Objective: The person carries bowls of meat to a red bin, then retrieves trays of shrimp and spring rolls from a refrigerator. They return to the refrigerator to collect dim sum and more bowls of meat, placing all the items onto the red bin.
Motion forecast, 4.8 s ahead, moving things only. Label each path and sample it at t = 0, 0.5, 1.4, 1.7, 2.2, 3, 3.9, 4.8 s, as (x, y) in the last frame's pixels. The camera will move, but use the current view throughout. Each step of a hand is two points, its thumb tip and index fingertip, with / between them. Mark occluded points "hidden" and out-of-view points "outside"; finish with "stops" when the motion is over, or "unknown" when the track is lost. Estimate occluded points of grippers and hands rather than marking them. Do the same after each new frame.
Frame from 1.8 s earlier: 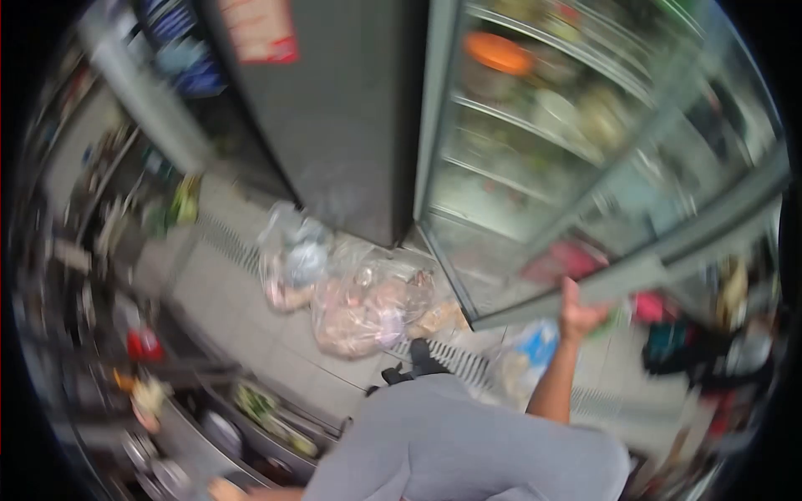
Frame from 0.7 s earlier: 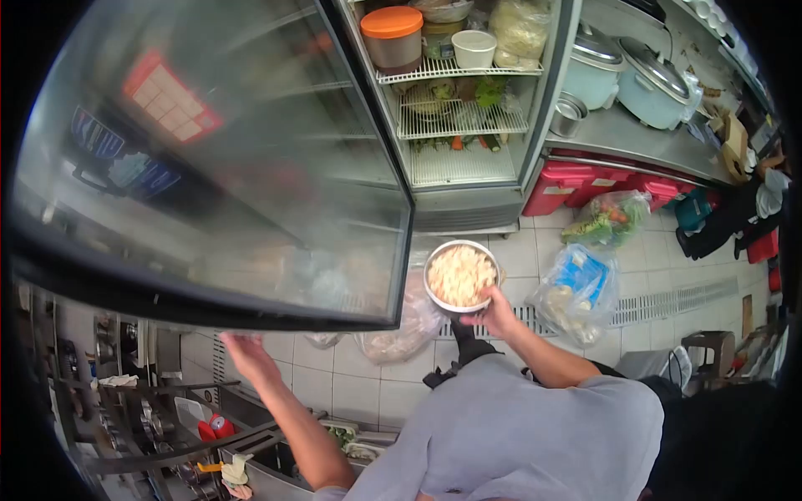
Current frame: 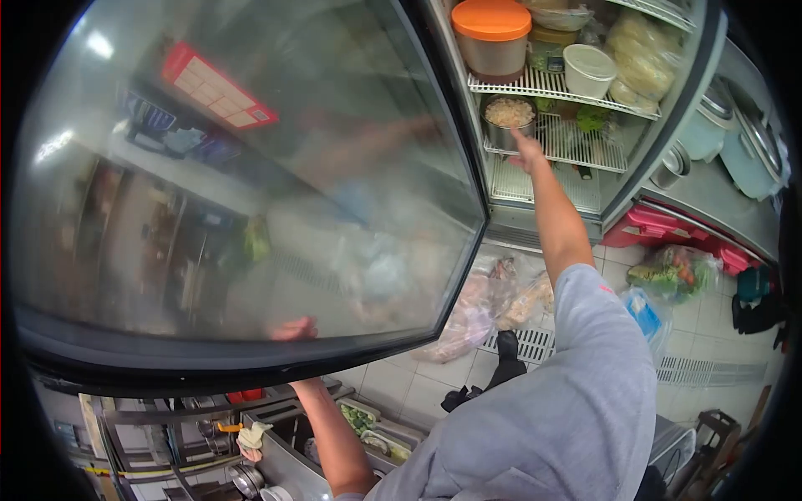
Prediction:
glass refrigerator door: (251, 200) (558, 123) (603, 63) (557, 162) stops
solid grey freezer door: (250, 186) (250, 186) (226, 206) (181, 210) (165, 193) (189, 175) stops
white tray of shrimp: hidden hidden (324, 38) (324, 38) (318, 39) (273, 214) (271, 224) (352, 331)
white tray of spring rolls: hidden hidden (327, 65) (327, 65) (327, 65) (327, 65) (306, 63) (349, 416)
left hand: (289, 334)/(298, 331) (381, 359)/(383, 343) (181, 249)/(188, 227) (164, 282)/(166, 269) (154, 276)/(160, 265) (263, 239)/(275, 225) (261, 241)/(271, 234) (333, 315)/(356, 312)
right hand: (510, 125)/(518, 135) (578, 272)/(565, 243) (662, 173)/(681, 156) (332, 78)/(337, 59) (314, 33)/(336, 32) (260, 199)/(255, 181) (323, 42)/(334, 47) (322, 433)/(320, 435)

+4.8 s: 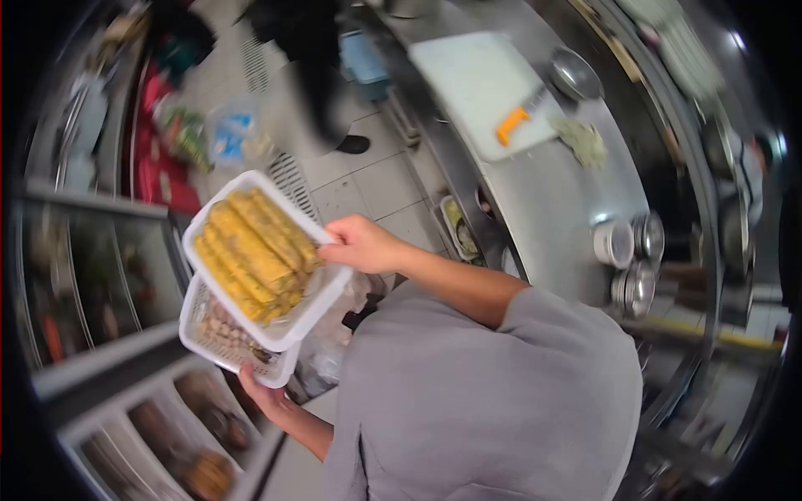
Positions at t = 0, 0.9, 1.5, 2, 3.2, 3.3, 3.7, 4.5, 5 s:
solid grey freezer door: (301, 463) (301, 463) (301, 463) (301, 463) (301, 463) (301, 463) (301, 463) outside outside
white tray of shrimp: (232, 336) (556, 184) (556, 184) hidden hidden hidden hidden hidden hidden
white tray of spring rolls: (263, 257) (574, 240) (574, 240) hidden hidden hidden hidden hidden hidden
white lidded paper tub: (613, 243) (613, 243) (583, 202) (521, 136) (298, 301) (294, 308) (268, 328) (166, 417) (168, 422)
left hand: (238, 366)/(234, 347) (522, 164)/(517, 155) unknown
right hand: (312, 263)/(331, 265) (607, 281)/(598, 291) unknown

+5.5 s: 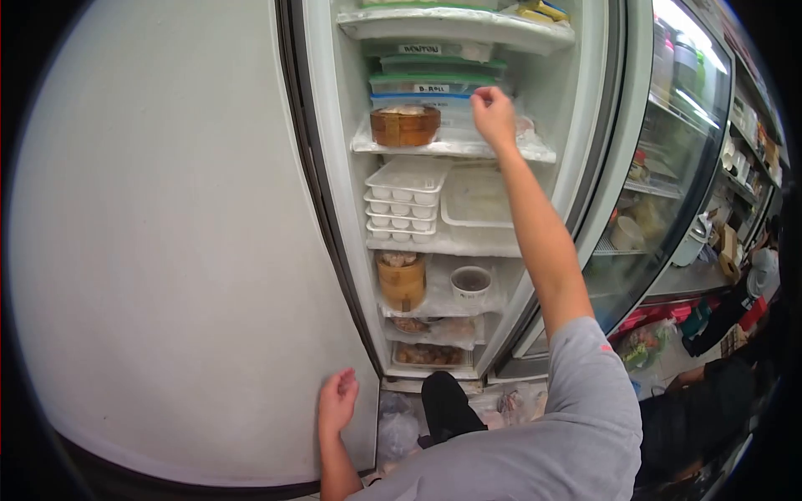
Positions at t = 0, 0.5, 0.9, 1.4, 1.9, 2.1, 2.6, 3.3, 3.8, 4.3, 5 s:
solid grey freezer door: (175, 250) (200, 332) stops
stack of bamboo steamers: (401, 279) (401, 279) (401, 279) (401, 279) (401, 279) (401, 279) (399, 282) (436, 257) (512, 115) (496, 140) hidden
left hand: (355, 382)/(351, 370) (360, 340)/(357, 331) (369, 330)/(368, 324) (373, 236)/(367, 222) (379, 249)/(370, 240) (382, 291)/(382, 293) (376, 285)/(386, 286) (390, 276)/(407, 270) (469, 95)/(478, 106) (479, 142)/(465, 134) (404, 467)/(398, 468)
right hand: (475, 93)/(479, 90) (472, 61)/(488, 67) (477, 47)/(495, 40) (461, 67)/(476, 67) (411, 141)/(420, 132) (426, 262)/(424, 266) (424, 258)/(416, 265) (493, 253)/(470, 244) (550, 80)/(519, 97) (500, 76)/(484, 82) (406, 245)/(415, 229)

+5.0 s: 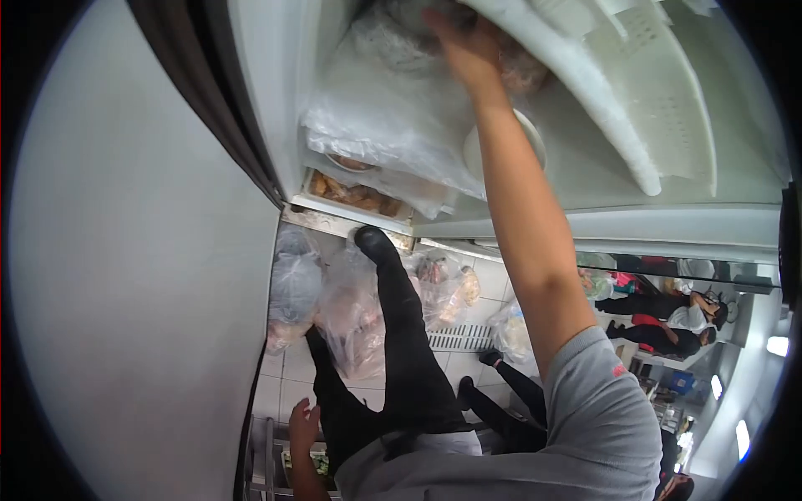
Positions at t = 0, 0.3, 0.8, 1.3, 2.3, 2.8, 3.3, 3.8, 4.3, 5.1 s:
white lidded paper tub: (508, 148) (508, 148) (508, 148) (508, 148) (508, 148) (508, 148) (499, 112) hidden hidden hidden
frosted metal bowl of food: hidden hidden (457, 33) (532, 44) hidden hidden hidden hidden (539, 21) (527, 83)
left hand: (317, 405)/(307, 396) (322, 423)/(317, 419) (311, 416)/(311, 413) (318, 433)/(319, 432) (324, 468)/(324, 467) (295, 466)/(300, 466) (326, 479)/(324, 479) (321, 455)/(321, 453) (316, 458)/(318, 459) (344, 293)/(342, 269)
right hand: (434, 13)/outside (426, 6)/outside (473, 20)/(495, 15) (550, 41)/(574, 42) (556, 47)/(567, 43) (532, 184)/(539, 156) (526, 130)/(538, 127) (494, 25)/(508, 8) (546, 20)/(559, 12) (546, 99)/(558, 105)

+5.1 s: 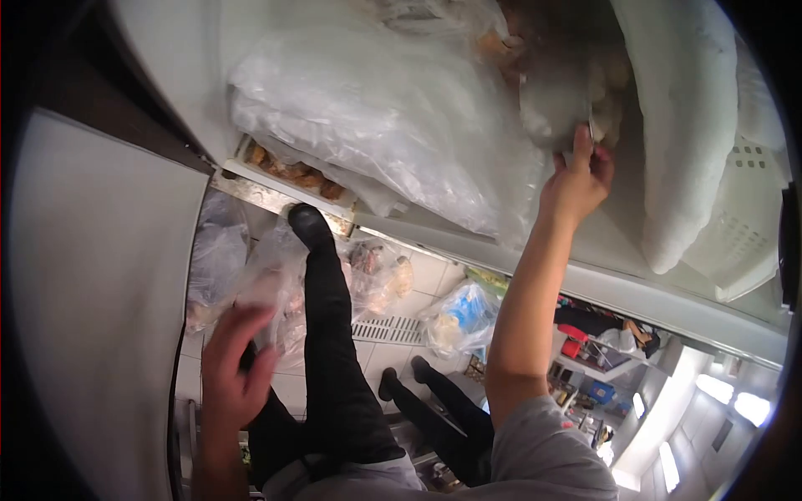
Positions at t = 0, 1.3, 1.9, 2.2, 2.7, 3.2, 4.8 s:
frosted metal bowl of food: (566, 98) outside hidden hidden hidden hidden hidden
left hand: (269, 347)/(267, 316) (332, 124)/(302, 41) (191, 339)/(184, 307) (168, 357)/(164, 328) (281, 435)/(257, 411) (212, 470)/(168, 456) unknown
right hand: (586, 128)/(592, 137) outside (393, 455)/(394, 455) (397, 488)/(397, 486) (342, 461)/(338, 458) (388, 456)/(384, 456) unknown

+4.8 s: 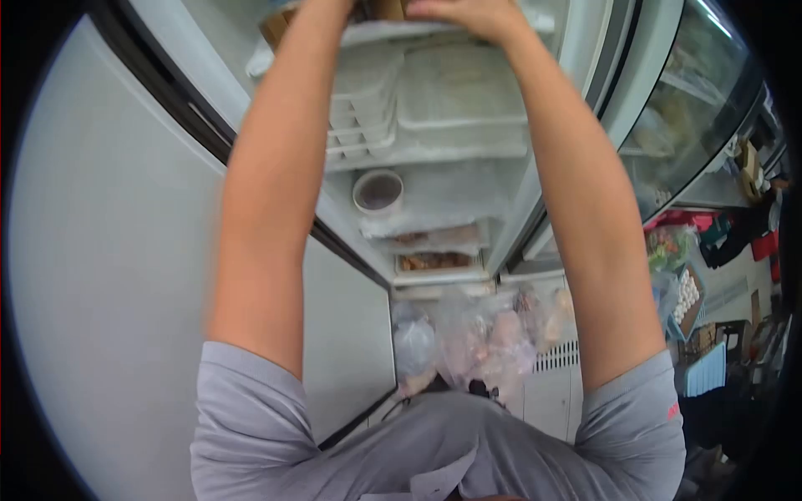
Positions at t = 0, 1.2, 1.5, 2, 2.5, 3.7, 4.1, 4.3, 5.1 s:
solid grey freezer door: (125, 276) (125, 276) (125, 276) (125, 276) (125, 276) (281, 355) (284, 363) (298, 362) (346, 374)
stack of bamboo steamers: (382, 9) outside outside outside outside hidden hidden hidden hidden
left hand: outside (402, 97)/(370, 73) outside outside outside (369, 410)/(365, 414) (360, 414)/(356, 425) (366, 411)/(362, 422) (351, 409)/(344, 412)
right hand: (416, 8)/outside outside outside outside outside (589, 50)/(608, 36) (619, 47)/(624, 37) (585, 51)/(625, 38) (572, 28)/(601, 7)

